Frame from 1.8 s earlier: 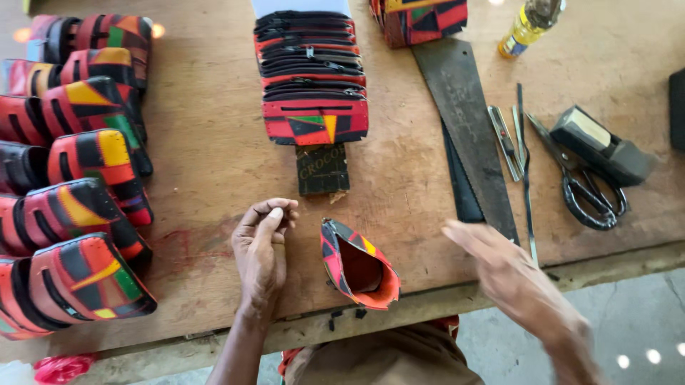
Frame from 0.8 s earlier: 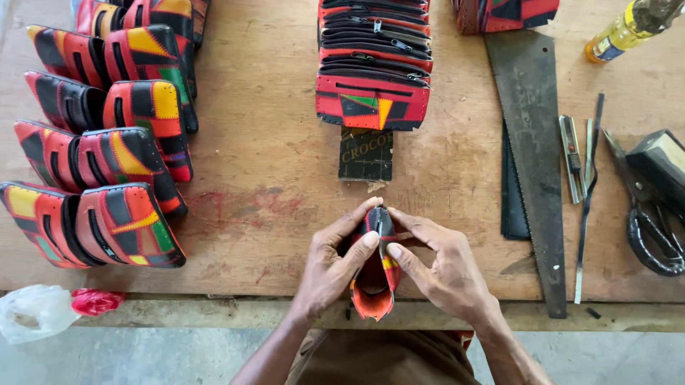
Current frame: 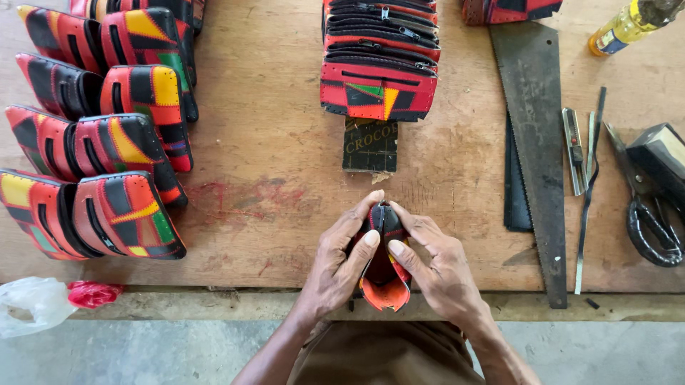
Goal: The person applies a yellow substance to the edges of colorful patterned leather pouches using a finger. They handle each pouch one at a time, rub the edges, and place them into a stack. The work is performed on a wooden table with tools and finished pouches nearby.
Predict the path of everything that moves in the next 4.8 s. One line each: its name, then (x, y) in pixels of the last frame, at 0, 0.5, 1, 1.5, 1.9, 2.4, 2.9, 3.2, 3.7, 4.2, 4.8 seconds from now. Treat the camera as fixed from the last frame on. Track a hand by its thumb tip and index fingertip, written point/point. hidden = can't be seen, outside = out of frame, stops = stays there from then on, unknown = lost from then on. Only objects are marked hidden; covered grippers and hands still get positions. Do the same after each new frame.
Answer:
left hand: (375, 234)/(377, 196) (372, 232)/(375, 197) (374, 231)/(375, 194) (375, 231)/(374, 194) (377, 252)/(373, 194) (377, 249)/(372, 194) (376, 247)/(372, 192) (376, 246)/(373, 193) (369, 230)/(371, 192) (370, 223)/(373, 193) (372, 218)/(374, 197)
right hand: (393, 246)/(395, 206) (390, 249)/(392, 208) (389, 247)/(392, 205) (388, 247)/(391, 204) (390, 248)/(386, 206) (388, 252)/(384, 208) (387, 252)/(382, 208) (385, 252)/(382, 208) (383, 248)/(380, 210) (386, 236)/(380, 218) (390, 217)/(383, 212)

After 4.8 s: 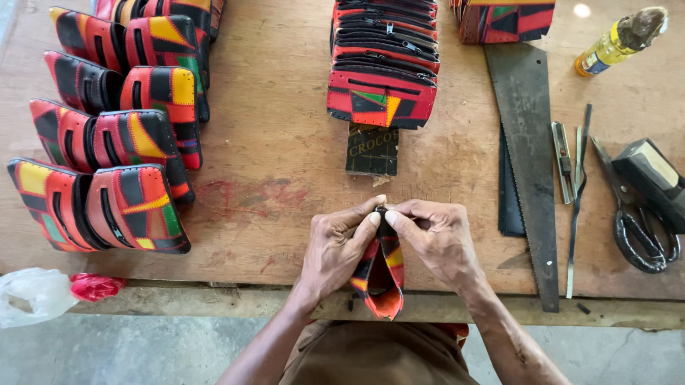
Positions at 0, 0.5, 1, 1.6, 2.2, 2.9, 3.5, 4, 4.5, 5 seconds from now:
open patchwork leather pouch with orange lining: (380, 263) (358, 251) (379, 223) (383, 225) (381, 226) (378, 225) (378, 227) (379, 230) stops
left hand: (375, 217)/(377, 198) (323, 217)/(320, 208) (372, 261)/(358, 241) (375, 256)/(369, 225) (376, 255)/(368, 225) (375, 243)/(363, 214) (372, 245)/(360, 214) (380, 241)/(367, 217) (375, 244)/(357, 194) (378, 245)/(365, 203)
right hand: (392, 216)/(385, 212) (444, 211)/(427, 192) (395, 242)/(406, 221) (393, 245)/(405, 245) (392, 245)/(403, 242) (392, 241)/(406, 241) (392, 235)/(404, 238) (391, 235)/(390, 230) (390, 232)/(388, 230) (390, 235)/(396, 233)

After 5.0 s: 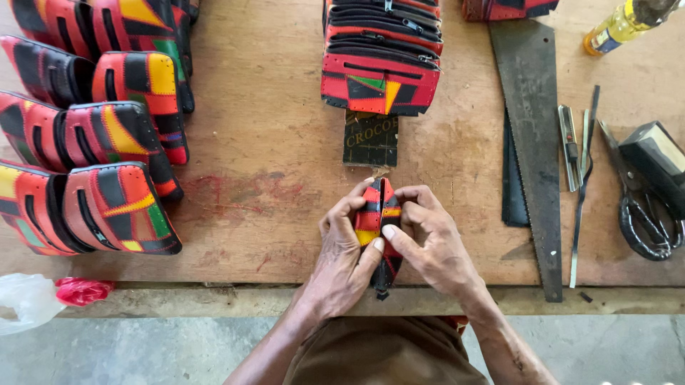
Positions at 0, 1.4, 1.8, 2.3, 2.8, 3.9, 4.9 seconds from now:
open patchwork leather pouch with orange lining: (380, 230) (381, 229) (381, 231) (381, 231) (395, 218) (431, 182) (431, 182)
small jar of yellow glue: (612, 32) (612, 32) (612, 32) (612, 32) (612, 32) (566, 159) (499, 232)
crusty yellow jar lid: (652, 7) (652, 7) (652, 7) (652, 7) (652, 7) (627, 139) (549, 101)
left hand: (378, 241)/(364, 197) (373, 228)/(369, 202) (377, 234)/(370, 207) (380, 244)/(372, 208) (426, 266)/(393, 181) (535, 270)/(522, 204) (498, 250)/(500, 192)
right hand: (391, 230)/(397, 228) (401, 222)/(408, 226) (395, 225)/(409, 228) (394, 233)/(411, 231) (406, 213)/(415, 190) (587, 145)/(636, 110) (573, 102)/(650, 38)

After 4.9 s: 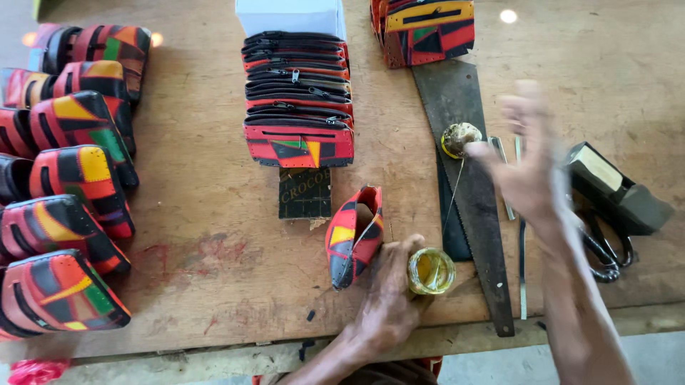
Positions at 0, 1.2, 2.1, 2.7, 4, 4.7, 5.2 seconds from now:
open patchwork leather pouch with orange lining: (354, 235) (347, 226) (332, 271) stops
small jar of yellow glue: (430, 273) (410, 221) (392, 242) stops
crimson patchwork zipper pouch: (299, 145) (299, 145) (300, 157) (193, 185) (129, 166) stops
orange patchwork zipper pouch with yellow stripe: hidden hidden hidden (243, 164) (99, 199) stops
red-orange patchwork zipper pouch with green patch: hidden hidden hidden hidden (243, 199) (174, 218) (146, 209)
black-topped patchwork zipper pouch: hidden hidden hidden hidden hidden (273, 155) (214, 261)
cream-topped patchwork zipper pouch: hidden hidden hidden hidden (262, 136) (273, 159) (280, 174)
left hand: (429, 292)/(418, 238) (358, 255)/(318, 211) (284, 180)/(272, 128) (158, 181)/(162, 166) (230, 219)/(219, 179) (195, 214)/(156, 177) (181, 269)/(173, 241)
right hand: (471, 148)/(515, 92) (397, 245)/(431, 174) (338, 132)/(321, 111) (303, 161)/(300, 134) (282, 207)/(277, 190) (300, 171)/(297, 157) (304, 211)/(299, 156)

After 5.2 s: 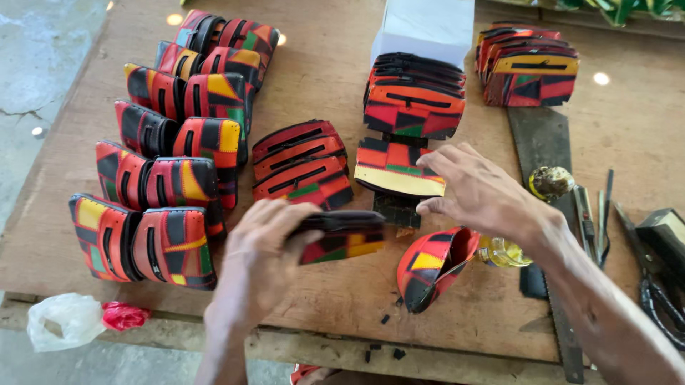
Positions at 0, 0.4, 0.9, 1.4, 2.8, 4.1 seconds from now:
black-topped patchwork zipper pouch: (337, 236) (309, 214) (305, 198) stops
cream-topped patchwork zipper pouch: (399, 171) (392, 152) (327, 234) (332, 224) (302, 214) (302, 214)
orange-topped patchwork zipper pouch: (413, 112) (413, 112) (413, 112) (398, 141) (312, 233) (312, 233)
red-orange patchwork zipper pouch: hidden hidden hidden (410, 105) (337, 210) (311, 253)
red patchwork zipper pouch with green square: hidden hidden hidden hidden (399, 87) (322, 313)
left hand: (310, 237)/(311, 211) (293, 209)/(284, 187) (265, 188)/(265, 170) (343, 216)/(338, 188) (319, 268)/(288, 208) (313, 318)/(296, 290)
right hand: (416, 208)/(419, 159) (430, 170)/(420, 159) (362, 211)/(348, 176) (416, 153)/(416, 137) (396, 213)/(372, 197) (434, 109)/(441, 70)

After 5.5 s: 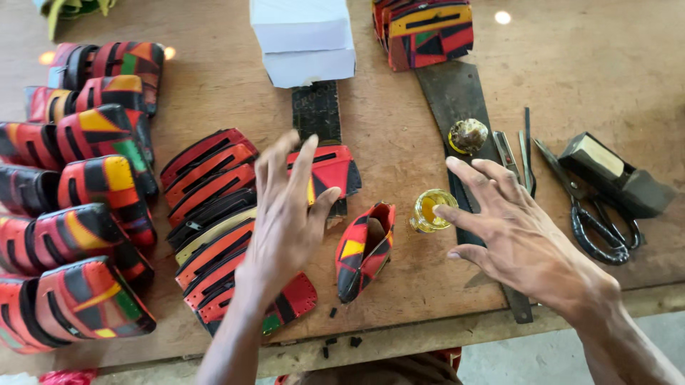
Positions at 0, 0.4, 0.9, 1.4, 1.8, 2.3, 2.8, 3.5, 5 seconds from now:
open patchwork leather pouch with orange lining: (364, 250) (364, 250) (372, 251) (371, 257) (370, 259) (369, 249) (371, 248) (362, 267) (348, 251)
left hand: (339, 196)/(310, 140) (383, 308)/(322, 218) (376, 275)/(350, 225) (365, 281)/(349, 230) (367, 281)/(351, 232) (367, 275)/(344, 226) (367, 283)/(347, 233) (326, 232)/(362, 233) (328, 209)/(351, 209)
right hand: (457, 260)/(441, 211) (445, 250)/(429, 207) (464, 257)/(454, 217) (440, 301)/(438, 220) (423, 297)/(415, 218) (398, 309)/(380, 255) (420, 319)/(412, 272) (432, 259)/(430, 216) (403, 327)/(382, 279)

